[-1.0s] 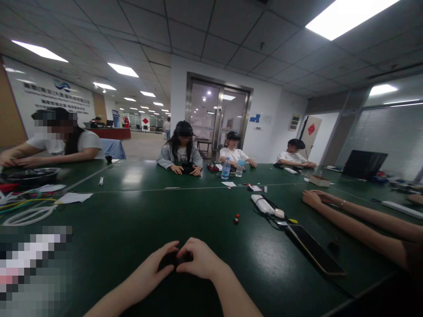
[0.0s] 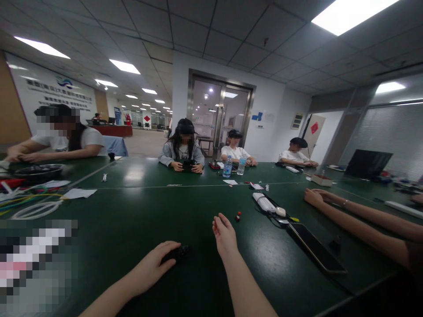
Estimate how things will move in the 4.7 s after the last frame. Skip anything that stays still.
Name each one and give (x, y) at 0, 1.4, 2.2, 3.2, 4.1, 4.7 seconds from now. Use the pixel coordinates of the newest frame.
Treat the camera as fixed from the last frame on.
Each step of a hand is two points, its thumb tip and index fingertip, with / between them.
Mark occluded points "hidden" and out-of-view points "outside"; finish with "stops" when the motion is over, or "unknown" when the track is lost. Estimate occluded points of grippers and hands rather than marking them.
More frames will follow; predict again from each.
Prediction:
small black remote control: (177, 254) (176, 253) (177, 252) (175, 254) (173, 254) (88, 235)
small battery: (215, 222) (215, 222) (217, 219) (192, 229) hidden hidden
left hand: (173, 260)/(181, 245) (174, 263)/(182, 246) (174, 262)/(181, 245) (172, 262)/(181, 244) (173, 261)/(181, 243) (93, 234)/(97, 228)
right hand: (216, 218)/(220, 214) (218, 216)/(217, 216) (220, 216)/(217, 218) (193, 234)/(193, 224) (182, 258)/(179, 253) (194, 240)/(191, 236)

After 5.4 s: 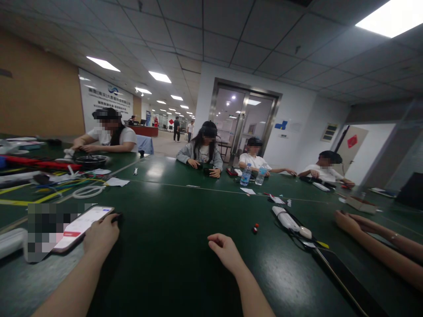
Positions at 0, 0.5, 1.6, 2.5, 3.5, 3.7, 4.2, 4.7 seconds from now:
small black remote control: (116, 218) (113, 218) (194, 250) stops
small battery: hidden hidden hidden (223, 223) (234, 224) stops
left hand: (117, 219)/(117, 215) (115, 219)/(107, 217) (191, 255)/(199, 241) stops
right hand: (211, 243)/(208, 239) (211, 243)/(208, 239) (200, 264)/(199, 251) (222, 226)/(221, 223) (236, 223)/(234, 222) stops

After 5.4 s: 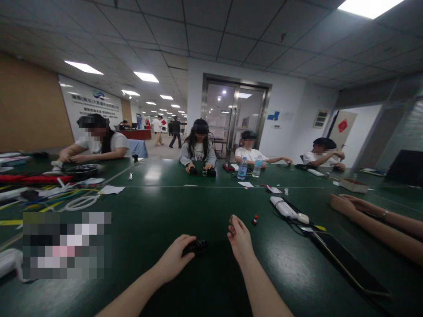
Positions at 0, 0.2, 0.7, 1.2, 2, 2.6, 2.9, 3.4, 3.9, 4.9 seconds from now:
small battery: (231, 219) (232, 219) (231, 219) (230, 220) (230, 221) (230, 220) (230, 221) (230, 221) (202, 243) hidden
right hand: (233, 217)/(232, 216) (233, 217)/(233, 216) (234, 217)/(232, 216) (235, 217)/(232, 216) (234, 217)/(232, 217) (234, 217)/(232, 217) (234, 217)/(231, 217) (234, 217)/(231, 217) (202, 250)/(199, 243) (201, 254)/(196, 247)

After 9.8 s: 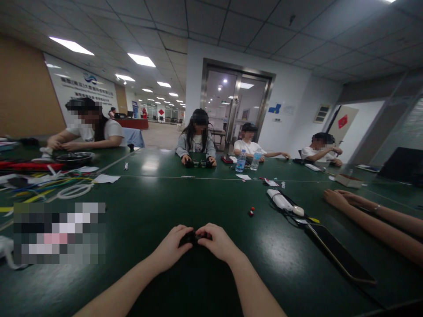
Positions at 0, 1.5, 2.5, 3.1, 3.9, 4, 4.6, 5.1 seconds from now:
small black remote control: (190, 238) (190, 239) (190, 238) (190, 238) (123, 216) (116, 214) (110, 214) (110, 214)
right hand: (199, 242)/(195, 235) (200, 240)/(196, 234) (202, 238)/(195, 234) (202, 236)/(195, 234) (209, 227)/(205, 226) stops

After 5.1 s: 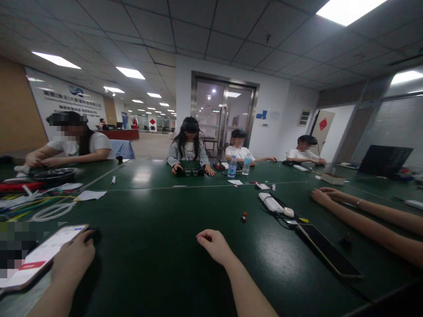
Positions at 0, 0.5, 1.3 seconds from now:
left hand: (92, 235)/(90, 232) (92, 236)/(88, 232) (91, 236)/(78, 241)

